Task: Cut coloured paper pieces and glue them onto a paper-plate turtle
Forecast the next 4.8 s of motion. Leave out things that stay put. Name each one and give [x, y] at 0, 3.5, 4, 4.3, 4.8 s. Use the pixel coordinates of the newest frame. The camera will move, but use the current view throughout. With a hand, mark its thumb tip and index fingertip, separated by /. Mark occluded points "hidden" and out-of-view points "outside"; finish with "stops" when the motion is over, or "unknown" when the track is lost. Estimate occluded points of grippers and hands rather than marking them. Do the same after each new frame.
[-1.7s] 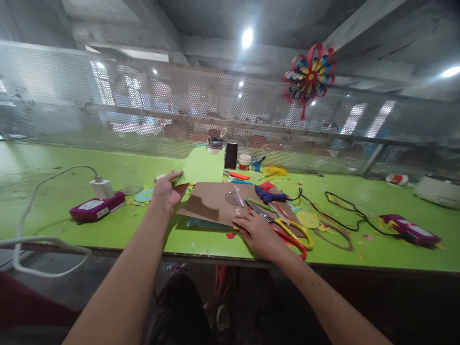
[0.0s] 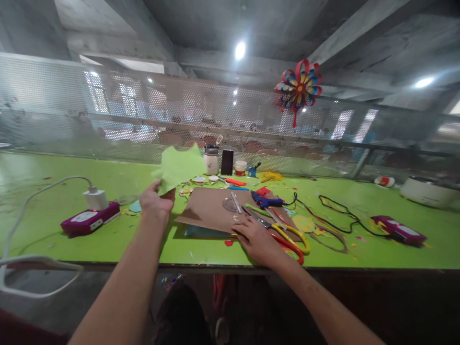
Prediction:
large brown paper sheet: [217, 211] [230, 203] [226, 207] stops
left hand: [162, 181]/[159, 175] [218, 202]/[217, 198] [213, 208]/[212, 207] [215, 210]/[208, 211] [212, 211]/[205, 217]
right hand: [237, 235]/[230, 231] [245, 227]/[239, 225] [249, 230]/[243, 235] [248, 234]/[242, 237] [251, 241]/[252, 252]

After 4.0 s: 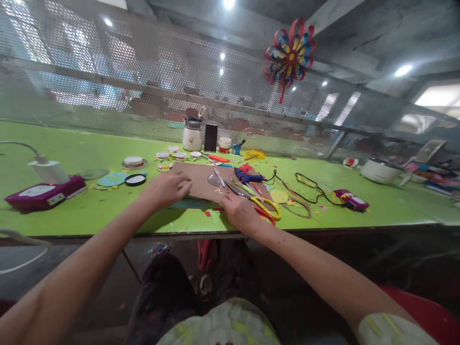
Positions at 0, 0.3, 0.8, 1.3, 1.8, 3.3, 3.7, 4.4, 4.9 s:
yellow paper sheet: hidden hidden [218, 213] [227, 213] [232, 221] [236, 222] stops
scissors with red and yellow handles: [257, 202] [257, 202] [257, 202] [257, 202] [257, 202] [268, 194] [282, 216] [286, 249] [287, 252]
left hand: [191, 184]/[191, 182] [193, 186]/[186, 187] [191, 187]/[184, 193] [190, 196]/[186, 195] [227, 233]/[232, 249] [242, 231]/[241, 245] [244, 231]/[241, 247] [245, 237]/[244, 252] [245, 242]/[245, 254]
right hand: [227, 204]/[221, 208] [226, 207]/[220, 210] [228, 213]/[228, 222] [235, 222]/[231, 226] [244, 241]/[237, 239] [277, 208]/[265, 203] [293, 233]/[278, 224] [293, 271]/[273, 252] [295, 272]/[274, 253]

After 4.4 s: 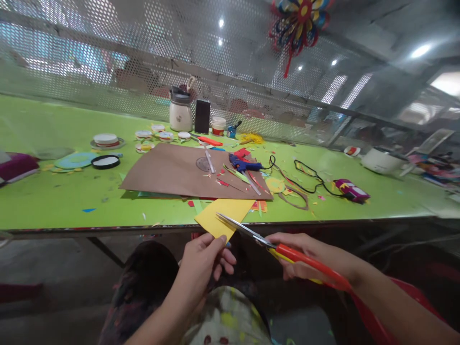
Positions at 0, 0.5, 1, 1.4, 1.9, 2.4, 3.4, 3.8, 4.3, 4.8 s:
scissors with red and yellow handles: [277, 250] [278, 253] [301, 276] [294, 270] [284, 263] stops
left hand: [230, 234]/[228, 250] [230, 239]/[229, 253] [229, 237]/[228, 252] [232, 238]/[230, 253] [234, 240]/[233, 253] [234, 240]/[233, 254] [232, 236]/[238, 252] [233, 236]/[238, 253] [228, 232]/[233, 250] [229, 233]/[234, 252]
right hand: [284, 276]/[262, 251] [286, 277]/[263, 251] [302, 302]/[289, 282] [299, 277]/[282, 279] [291, 264]/[273, 274] [287, 264]/[273, 275] [287, 265]/[270, 274] [284, 263]/[270, 274] [285, 264]/[269, 273] [284, 265]/[272, 276]

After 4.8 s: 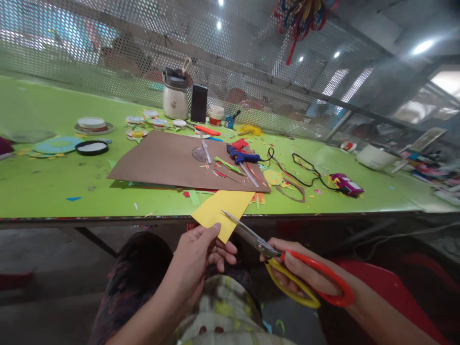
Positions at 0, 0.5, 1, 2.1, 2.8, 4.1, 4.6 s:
small yellow paper rectangle: hidden hidden hidden hidden [184, 222] [206, 143] [202, 150]
scissors with red and yellow handles: [280, 257] [280, 259] [268, 247] [258, 240] [261, 233] [228, 180] [228, 180]
left hand: [225, 225]/[230, 243] [225, 226]/[230, 242] [227, 226]/[232, 244] [223, 229]/[233, 247] [197, 232]/[187, 253] [215, 148]/[215, 157] [211, 148]/[215, 157]
right hand: [282, 257]/[268, 267] [279, 260]/[268, 267] [269, 245]/[255, 259] [255, 241]/[248, 251] [249, 247]/[247, 230] [203, 130]/[208, 142] [204, 138]/[208, 147]

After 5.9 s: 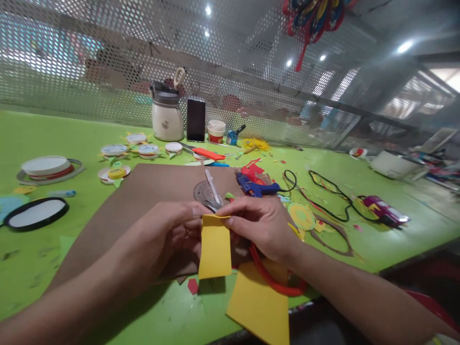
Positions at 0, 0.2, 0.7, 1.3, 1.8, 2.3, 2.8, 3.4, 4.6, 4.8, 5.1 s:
small yellow paper rectangle: [216, 246] [216, 248] [217, 244] [220, 246] [226, 250] [228, 245] [234, 246] [237, 245] [232, 227] [230, 217] [231, 217]
left hand: [214, 215]/[219, 227] [222, 219]/[216, 228] [222, 217]/[216, 228] [227, 218]/[216, 238] [226, 220]/[221, 239] [226, 222]/[222, 237] [227, 223]/[222, 231] [226, 223]/[220, 236] [220, 219]/[209, 224] [217, 215]/[206, 221] [222, 220]/[212, 227]
right hand: [224, 223]/[217, 219] [226, 223]/[215, 219] [225, 225]/[218, 216] [221, 228]/[220, 221] [226, 221]/[229, 221] [224, 222]/[224, 222] [225, 218]/[227, 227] [224, 214]/[228, 228] [231, 201]/[230, 221] [226, 214]/[229, 221] [227, 215]/[228, 218]

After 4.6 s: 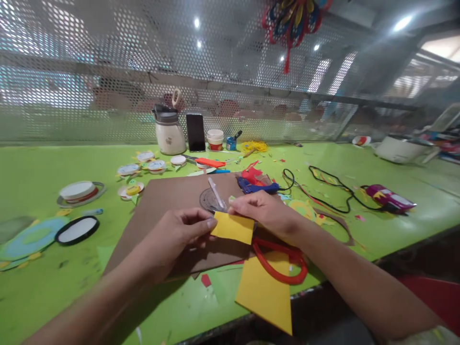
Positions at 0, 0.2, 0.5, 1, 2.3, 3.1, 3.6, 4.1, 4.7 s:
small yellow paper rectangle: [233, 227] [230, 219] [231, 219] [202, 187] [192, 172] [197, 177] [200, 179] stops
scissors with red and yellow handles: [266, 249] [266, 249] [266, 249] [266, 249] [248, 230] [249, 235] stops
left hand: [222, 222]/[214, 227] [219, 218]/[211, 224] [224, 223]/[216, 229] [197, 198]/[193, 201] [187, 192]/[180, 193] [190, 196]/[186, 199] [193, 195]/[195, 193] [193, 195]/[193, 197] [193, 197]/[193, 200]
right hand: [229, 206]/[231, 223] [226, 217]/[231, 222] [227, 217]/[230, 221] [271, 225]/[264, 223] [236, 247]/[230, 230] [237, 253]/[225, 225] [241, 248]/[233, 228] [245, 250]/[232, 227] [244, 249]/[229, 225]

